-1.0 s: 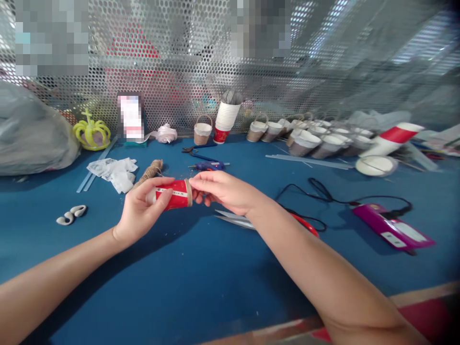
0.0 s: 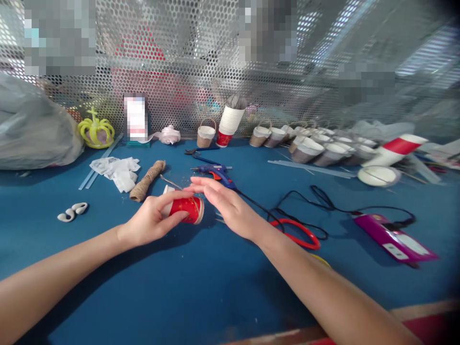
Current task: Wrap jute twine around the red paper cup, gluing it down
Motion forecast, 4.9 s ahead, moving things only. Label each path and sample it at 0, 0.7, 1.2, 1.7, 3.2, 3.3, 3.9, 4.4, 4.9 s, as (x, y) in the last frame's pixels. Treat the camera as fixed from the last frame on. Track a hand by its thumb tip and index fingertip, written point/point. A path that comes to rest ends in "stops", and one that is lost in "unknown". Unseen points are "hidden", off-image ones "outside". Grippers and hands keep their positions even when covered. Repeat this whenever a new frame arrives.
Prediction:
blue hot glue gun: (216, 172) (215, 170) (238, 174) (241, 200) (235, 219) (235, 217) (237, 214) (236, 206) (232, 202)
left hand: (184, 212)/(190, 195) (182, 215)/(190, 203) (182, 216)/(193, 206) (184, 212)/(188, 204) (182, 208)/(183, 200) (182, 208)/(183, 200) (180, 211)/(185, 201) stops
right hand: (204, 187)/(190, 181) (217, 174)/(218, 171) (230, 189)/(227, 189) (231, 214)/(246, 226) (232, 228)/(243, 235) (231, 228)/(244, 235) (233, 225)/(251, 235) (231, 219)/(256, 237) (227, 212)/(247, 226)

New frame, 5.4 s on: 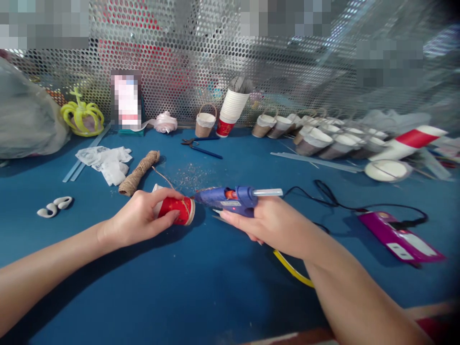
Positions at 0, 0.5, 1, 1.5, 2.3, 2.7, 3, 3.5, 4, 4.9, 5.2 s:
blue hot glue gun: (229, 198) (234, 204) (236, 209) (236, 211) (236, 214) (235, 217) (234, 220) (234, 220) (235, 214) (224, 162) (207, 163)
left hand: (174, 211)/(180, 198) (175, 211)/(181, 199) (174, 210)/(181, 197) (174, 211)/(182, 199) (174, 209)/(180, 198) (174, 207)/(178, 197) (175, 207)/(178, 196) (175, 206)/(177, 196) (174, 208)/(177, 196) (174, 211)/(180, 198) (174, 217)/(185, 207)
right hand: (223, 211)/(249, 227) (227, 220)/(255, 243) (230, 220)/(263, 243) (230, 222)/(247, 236) (231, 225)/(253, 240) (230, 226)/(246, 238) (230, 232)/(244, 241) (228, 230)/(241, 239) (230, 226)/(247, 240) (221, 174)/(226, 176) (208, 164)/(209, 175)

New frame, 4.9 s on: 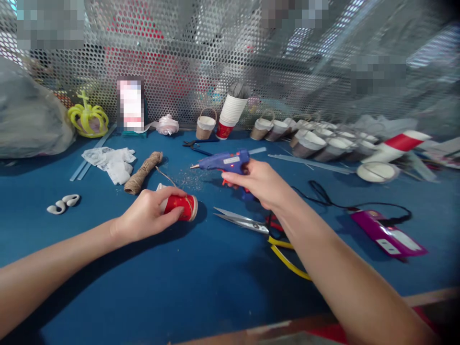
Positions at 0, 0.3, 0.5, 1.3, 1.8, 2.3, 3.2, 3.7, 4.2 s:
blue hot glue gun: (225, 163) (208, 164) (207, 166) stops
left hand: (179, 207)/(184, 196) (179, 213)/(189, 204) (181, 218)/(191, 210) (187, 207)/(185, 196) (187, 206)/(185, 196) (189, 210)/(188, 199) (182, 215)/(188, 207) (180, 218)/(187, 210) (182, 208)/(184, 199)
right hand: (222, 173)/(227, 175) (209, 164)/(211, 175) (201, 166)/(203, 174) (197, 169)/(199, 174) (199, 168)/(201, 175) (195, 173)/(198, 178) (192, 180)/(196, 187) (189, 186)/(194, 192) (185, 189)/(194, 196)

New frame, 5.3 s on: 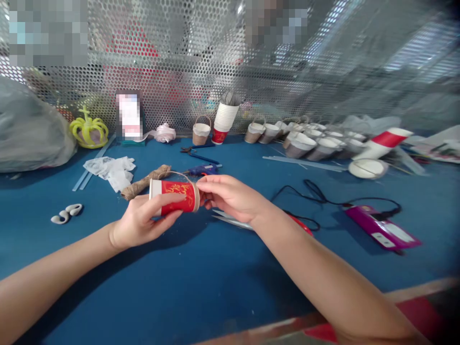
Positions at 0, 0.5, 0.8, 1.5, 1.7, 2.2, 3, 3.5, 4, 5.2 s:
red paper cup: (175, 196) (175, 200) (175, 201) (181, 212) (180, 214) (179, 210) stops
blue hot glue gun: (206, 170) (206, 170) (206, 170) (206, 170) (206, 170) (207, 172) (231, 184) (228, 199) (229, 202) (231, 205)
left hand: (176, 210)/(181, 199) (177, 197)/(180, 186) (181, 199)/(183, 189) (182, 218)/(193, 207) (183, 218)/(192, 211) (182, 212)/(188, 205) (177, 206)/(182, 200) (178, 204)/(181, 198) (180, 205)/(184, 199) (180, 207)/(186, 199)
right hand: (193, 184)/(197, 192) (194, 200)/(199, 205) (199, 193)/(199, 194) (198, 190)/(184, 185) (194, 189)/(181, 181) (210, 176)/(211, 174) (225, 200)/(230, 206) (224, 210)/(235, 220) (227, 214)/(239, 221) (229, 217)/(248, 229)

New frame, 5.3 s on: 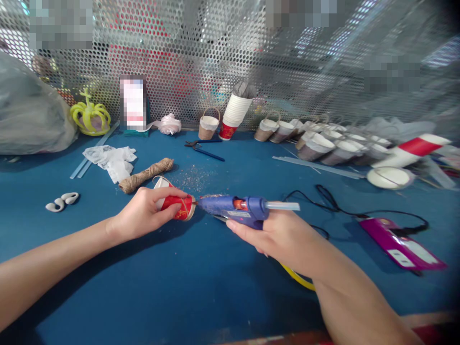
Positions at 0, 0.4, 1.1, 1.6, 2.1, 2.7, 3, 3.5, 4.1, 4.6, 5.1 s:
blue hot glue gun: (236, 208) (239, 204) (235, 208) (235, 210) (235, 212) (233, 216) (237, 214) (232, 215) (230, 214) (229, 219) (232, 208)
right hand: (232, 222)/(253, 239) (231, 216)/(246, 234) (228, 221)/(250, 240) (230, 222)/(253, 243) (231, 223)/(255, 245) (228, 228)/(245, 244) (231, 224)/(251, 241) (227, 227)/(239, 239) (228, 226)/(237, 236) (228, 226)/(240, 239) (229, 218)/(243, 236)

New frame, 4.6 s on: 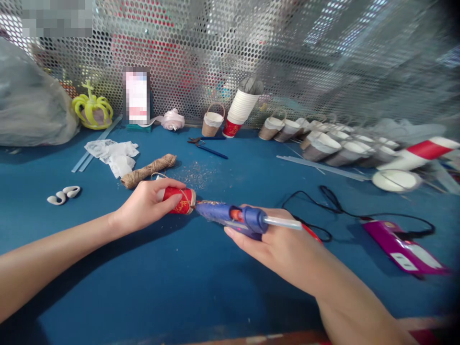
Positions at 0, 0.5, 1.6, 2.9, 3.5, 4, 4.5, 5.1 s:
red paper cup: (177, 198) (178, 201) (178, 201) (176, 199) (177, 199) (179, 199) (182, 206) (181, 208)
blue hot glue gun: (234, 218) (237, 206) (234, 202) (236, 204) (234, 194) (222, 162) (214, 165) hidden
jute twine spool: (149, 171) (149, 171) (149, 171) (149, 171) (149, 171) (149, 171) (149, 171) (146, 179)
left hand: (182, 196)/(182, 188) (180, 201)/(185, 192) (180, 202)/(186, 193) (181, 197)/(183, 189) (180, 205)/(187, 193) (181, 209)/(190, 197) (184, 219)/(195, 209) (187, 204)/(189, 190)
right hand: (232, 224)/(244, 237) (233, 216)/(247, 235) (228, 214)/(248, 238) (230, 217)/(249, 235) (224, 209)/(243, 224) (219, 163)/(222, 175) (181, 182)/(193, 195) (199, 165)/(205, 171)

